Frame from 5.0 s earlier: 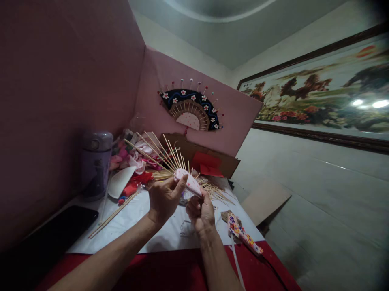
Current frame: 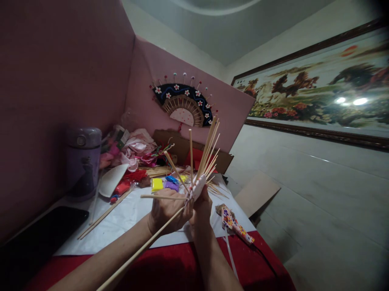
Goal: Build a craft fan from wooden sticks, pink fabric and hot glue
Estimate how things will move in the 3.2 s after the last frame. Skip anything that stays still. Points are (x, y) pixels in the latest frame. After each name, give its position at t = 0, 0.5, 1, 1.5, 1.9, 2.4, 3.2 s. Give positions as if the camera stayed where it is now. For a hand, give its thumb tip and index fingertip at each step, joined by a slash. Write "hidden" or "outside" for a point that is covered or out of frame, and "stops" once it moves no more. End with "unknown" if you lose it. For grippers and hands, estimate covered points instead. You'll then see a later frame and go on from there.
pink fabric fan base with wooden sticks: (198, 188) (197, 188) (196, 187) (188, 172) (179, 172) (187, 174) (183, 183)
left hand: (189, 201)/(187, 211) (189, 200)/(187, 211) (187, 197)/(183, 211) (185, 182)/(181, 194) (185, 177)/(182, 190) (187, 177)/(188, 175) (181, 180)/(190, 175)

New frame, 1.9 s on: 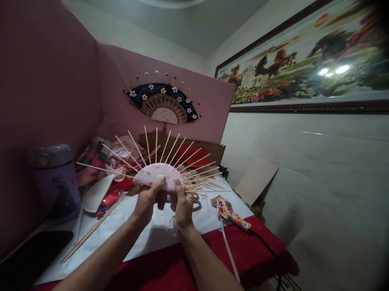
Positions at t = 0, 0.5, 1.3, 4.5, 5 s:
pink fabric fan base with wooden sticks: (159, 175) (168, 175) (165, 185) (145, 184) (141, 191)
left hand: (166, 178)/(164, 192) (169, 178)/(172, 175) (165, 182)/(173, 175) (149, 185)/(152, 170) (145, 192)/(143, 186)
right hand: (177, 180)/(174, 194) (175, 186)/(168, 198) (158, 197)/(164, 206) unknown

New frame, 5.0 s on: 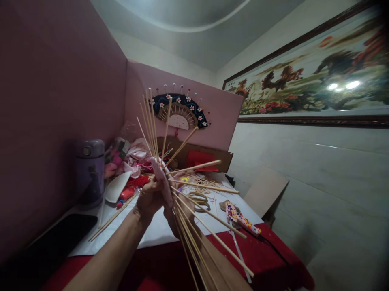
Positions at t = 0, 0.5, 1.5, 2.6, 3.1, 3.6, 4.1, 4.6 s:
pink fabric fan base with wooden sticks: (163, 180) (172, 172) (169, 178) (178, 177) (177, 176) (173, 175) (174, 174) (182, 174)
left hand: (167, 181)/(164, 177) (172, 173)/(174, 171) (175, 177)/(174, 189) (184, 184)/(183, 189) (184, 185)/(185, 191) (183, 179)/(182, 193) (181, 175)/(182, 191) (185, 185)/(188, 170)

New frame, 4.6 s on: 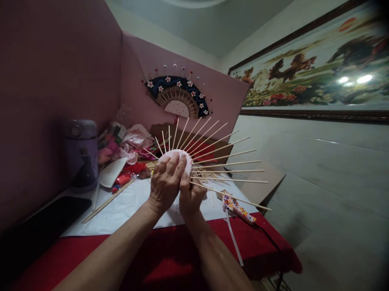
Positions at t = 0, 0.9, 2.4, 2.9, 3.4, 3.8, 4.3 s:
pink fabric fan base with wooden sticks: (178, 160) (195, 145) (225, 152) (221, 152) (216, 153) (209, 138) (203, 138)
left hand: (182, 172)/(186, 156) (202, 147)/(210, 141) (225, 155)/(225, 157) (228, 153)/(226, 156) (219, 153)/(219, 156) (221, 144)/(222, 143) (219, 144)/(222, 142)
right hand: (184, 175)/(178, 183) (192, 177)/(190, 172) (241, 154)/(235, 156) (236, 153)/(228, 157) (229, 153)/(222, 154) (241, 156)/(230, 144) (237, 153)/(224, 145)

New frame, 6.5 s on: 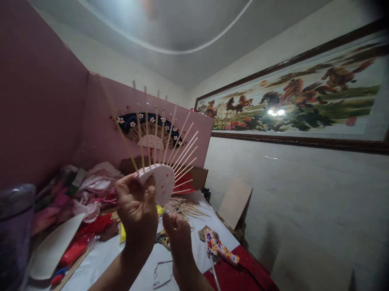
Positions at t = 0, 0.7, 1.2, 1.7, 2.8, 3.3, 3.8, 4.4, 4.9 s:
pink fabric fan base with wooden sticks: (159, 180) (167, 183) (178, 181) (182, 185) (184, 185) (185, 181) (178, 179) (184, 172) (170, 180)
left hand: (153, 180)/(142, 179) (162, 178)/(152, 181) (165, 177)/(154, 168) (168, 178)/(160, 168) (167, 180)/(172, 182) (166, 183)/(172, 176) (190, 190)/(182, 176) (183, 183)/(174, 170) (174, 180)/(167, 170)
right hand: (165, 211)/(165, 221) (176, 197)/(176, 179) (186, 190)/(183, 181) (187, 197)/(186, 191) (197, 191)/(194, 184) (203, 186)/(199, 179) (194, 188)/(191, 176) (190, 186)/(189, 188) (200, 190)/(197, 187)

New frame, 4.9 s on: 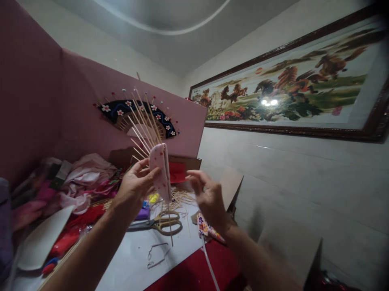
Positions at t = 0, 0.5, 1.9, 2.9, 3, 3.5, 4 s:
pink fabric fan base with wooden sticks: (159, 169) (148, 162) (169, 189) (175, 195) stops
floral patterned hot glue gun: (205, 227) (205, 226) (221, 202) (220, 196) stops
left hand: (163, 168)/(156, 160) (152, 162)/(146, 157) (173, 181)/(169, 172) (179, 189)/(175, 178) stops
right hand: (190, 178)/(187, 176) (210, 238)/(206, 224) (221, 212)/(207, 217) (214, 204)/(219, 224) (214, 203)/(219, 224) (213, 207)/(212, 222) (213, 207)/(205, 213)

